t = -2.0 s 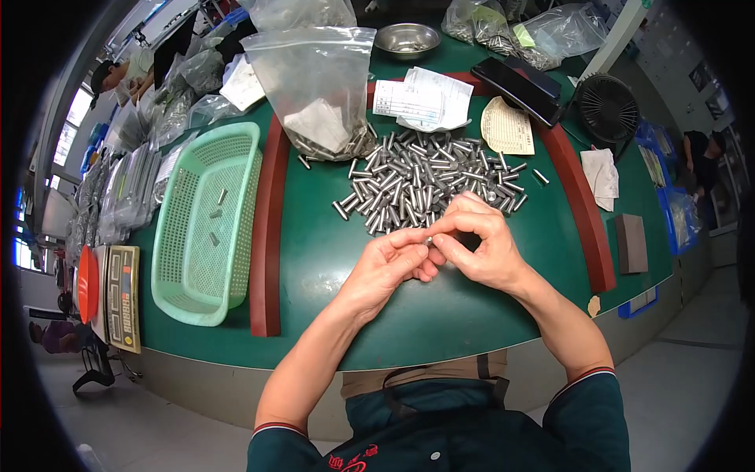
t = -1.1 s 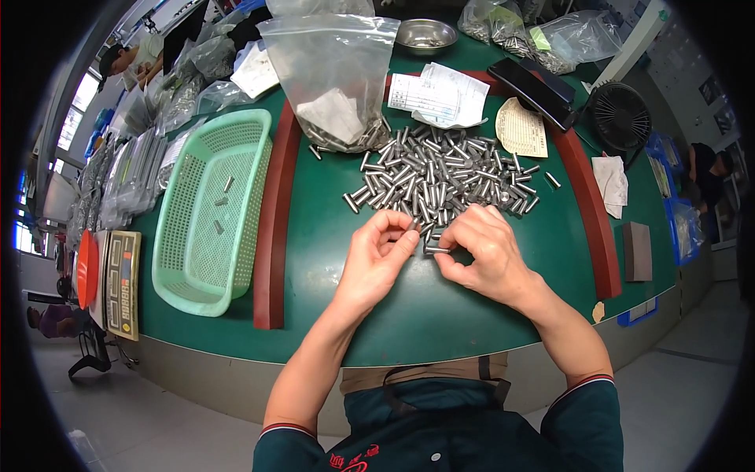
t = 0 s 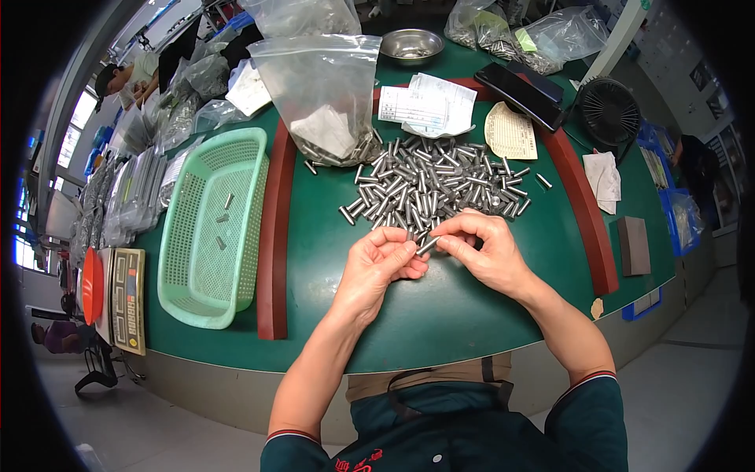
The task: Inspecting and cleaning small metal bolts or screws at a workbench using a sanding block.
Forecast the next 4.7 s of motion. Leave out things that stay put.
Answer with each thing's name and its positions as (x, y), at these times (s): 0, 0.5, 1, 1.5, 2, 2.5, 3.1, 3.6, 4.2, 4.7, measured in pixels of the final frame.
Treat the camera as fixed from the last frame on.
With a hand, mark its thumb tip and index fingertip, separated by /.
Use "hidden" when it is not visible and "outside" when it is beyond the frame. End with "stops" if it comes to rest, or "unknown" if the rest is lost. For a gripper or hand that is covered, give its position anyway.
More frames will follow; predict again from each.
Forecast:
gray sanding block: (632, 245) (632, 245) (632, 245) (632, 245) (632, 245) (632, 245) (632, 245) (632, 245) (632, 245) (659, 242)
small steel bolt: (412, 238) (420, 242) (424, 248) (427, 252) (427, 252) (424, 250) (384, 245) (306, 225) (230, 206) (230, 206)
small steel bolt: (427, 245) (430, 248) (434, 253) (435, 259) (435, 255) (430, 256) (441, 255) (431, 253) (458, 252) (452, 254)
left hand: (408, 244)/(408, 241) (414, 248)/(418, 244) (416, 251)/(426, 251) (422, 256)/(433, 266) (421, 258)/(432, 257) (420, 256)/(428, 262) (370, 254)/(375, 240) (361, 282)/(358, 246) (452, 262)/(449, 258) (446, 265)/(442, 260)
right hand: (437, 243)/(432, 235) (436, 238)/(440, 241) (438, 235)/(445, 252) (436, 240)/(445, 262) (438, 238)/(445, 259) (435, 241)/(439, 255) (442, 247)/(447, 248) (429, 259)/(431, 254) (639, 264)/(667, 247) (650, 273)/(671, 254)

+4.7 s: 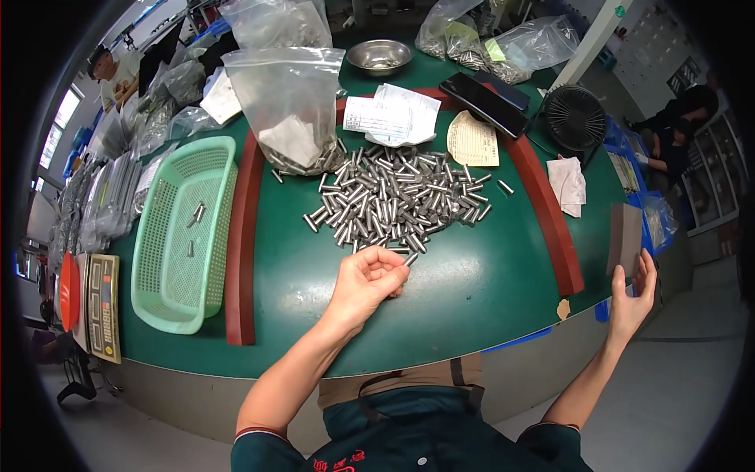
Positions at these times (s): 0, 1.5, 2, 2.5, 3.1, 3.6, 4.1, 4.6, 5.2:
gray sanding block: (624, 241) (459, 266) (433, 252) (438, 257) (466, 271) (447, 259) (469, 226) (466, 244) (458, 255)
small steel bolt: (410, 260) (385, 245) (393, 262) (404, 272) (409, 274) (413, 275) (407, 268) (405, 261) (402, 252)
left hand: (405, 270)/(401, 266) (379, 251)/(384, 251) (389, 264)/(389, 266) (401, 277)/(404, 276) unknown
right hand: (617, 271)/(638, 251) (461, 309)/(480, 266) (433, 298)/(439, 252) (433, 296)/(440, 250) (456, 319)/(474, 275) (441, 306)/(449, 261) (451, 280)/(474, 230) (457, 290)/(476, 245) (450, 301)/(466, 257)

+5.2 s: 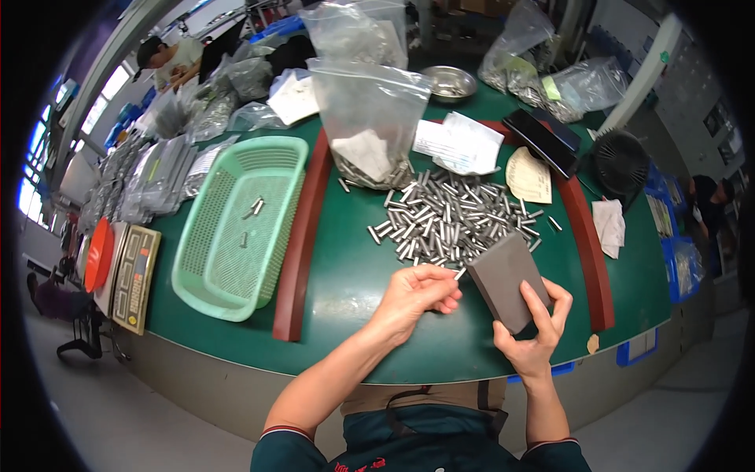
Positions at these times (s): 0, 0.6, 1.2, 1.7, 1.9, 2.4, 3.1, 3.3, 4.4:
gray sanding block: (510, 282) (498, 282) (536, 258) (533, 262) stops
small steel bolt: (459, 274) (456, 283) (447, 265) (441, 267) (441, 267) (441, 271) (235, 256) (235, 254) (235, 238)
left hand: (448, 282)/(451, 278) (456, 292)/(459, 290) (436, 273)/(441, 265) (431, 269)/(441, 265) (430, 267)/(443, 267) (431, 264)/(444, 263) (230, 268)/(225, 245) (232, 270)/(227, 250) (393, 260)/(396, 250)
right hand: (495, 324)/(518, 284) (487, 326)/(503, 286) (520, 300)/(550, 260) (519, 303)/(546, 264) stops

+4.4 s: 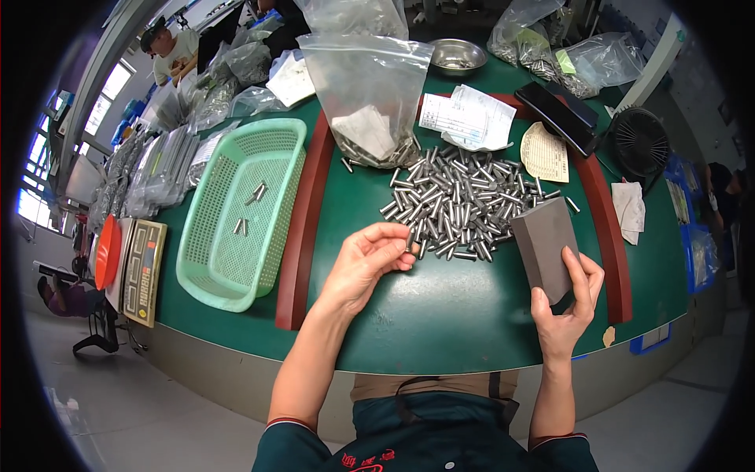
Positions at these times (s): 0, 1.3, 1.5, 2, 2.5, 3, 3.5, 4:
gray sanding block: (547, 250) (544, 249) (544, 249) (486, 250) (413, 290) (488, 234) (485, 232) (449, 247)
left hand: (399, 244)/(403, 233) (386, 231)/(403, 227) (385, 232)/(402, 229) (393, 238)/(404, 242) (394, 251)/(415, 236) (405, 245)/(405, 250) (377, 262)/(410, 242) (390, 254)/(407, 246)
right hand: (535, 295)/(561, 251) (533, 294)/(558, 250) (534, 294)/(560, 251) (479, 301)/(502, 252) (420, 333)/(424, 290) (478, 288)/(505, 235) (473, 286)/(502, 235) (451, 299)/(465, 247)

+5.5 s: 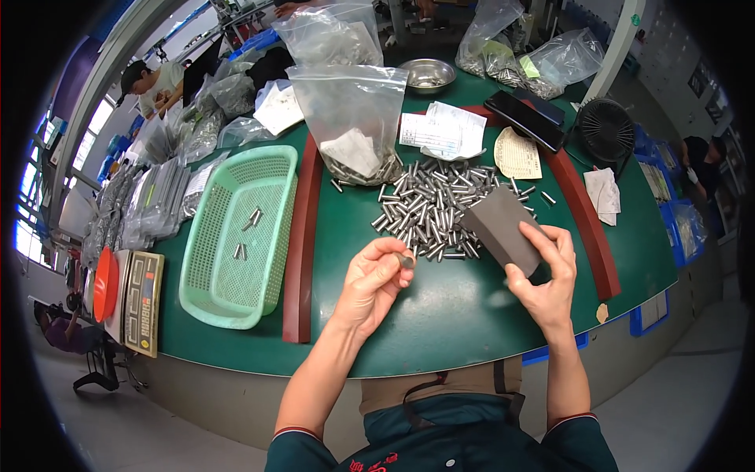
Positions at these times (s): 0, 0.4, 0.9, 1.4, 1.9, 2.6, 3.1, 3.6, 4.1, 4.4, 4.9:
gray sanding block: (505, 231) (528, 228) (526, 231) stops
small steel bolt: (407, 262) (399, 247) (395, 255) (394, 252) (392, 257) (392, 250) (243, 263) (257, 214) stops
left hand: (389, 258)/(396, 248) (386, 250)/(389, 247) (382, 248)/(389, 246) (378, 245)/(389, 235) (379, 244)/(386, 251) (379, 243)/(394, 235) (240, 268)/(238, 260) (395, 259)/(388, 243) (384, 249)/(385, 241) (384, 247)/(381, 241) (413, 255)/(424, 255)
right hand: (508, 273)/(521, 228) (526, 269)/(541, 227) (525, 272)/(541, 229) stops

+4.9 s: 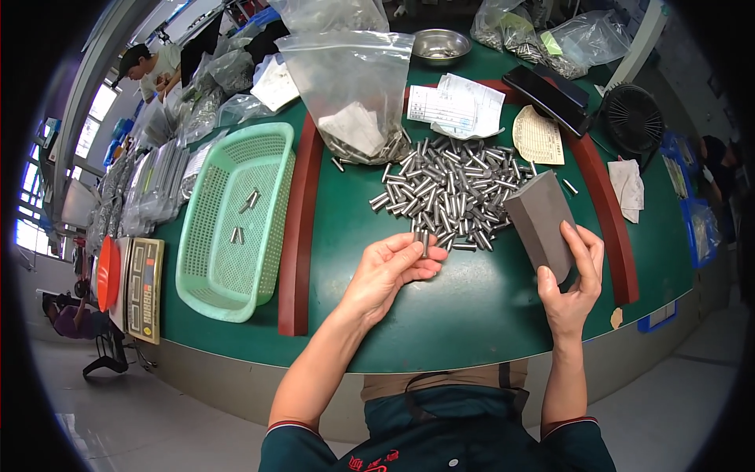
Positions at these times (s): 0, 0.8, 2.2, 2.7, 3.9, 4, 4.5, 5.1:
small steel bolt: (425, 242) (457, 289) (418, 248) (417, 245) (418, 246) (418, 246) (414, 244) (405, 239)
left hand: (418, 243)/(431, 242) (437, 264)/(446, 252) (406, 238)/(422, 233) (412, 245)/(426, 227) (405, 244)/(407, 231) (405, 246)/(408, 234) (396, 238)/(405, 234) (391, 234)/(401, 232)

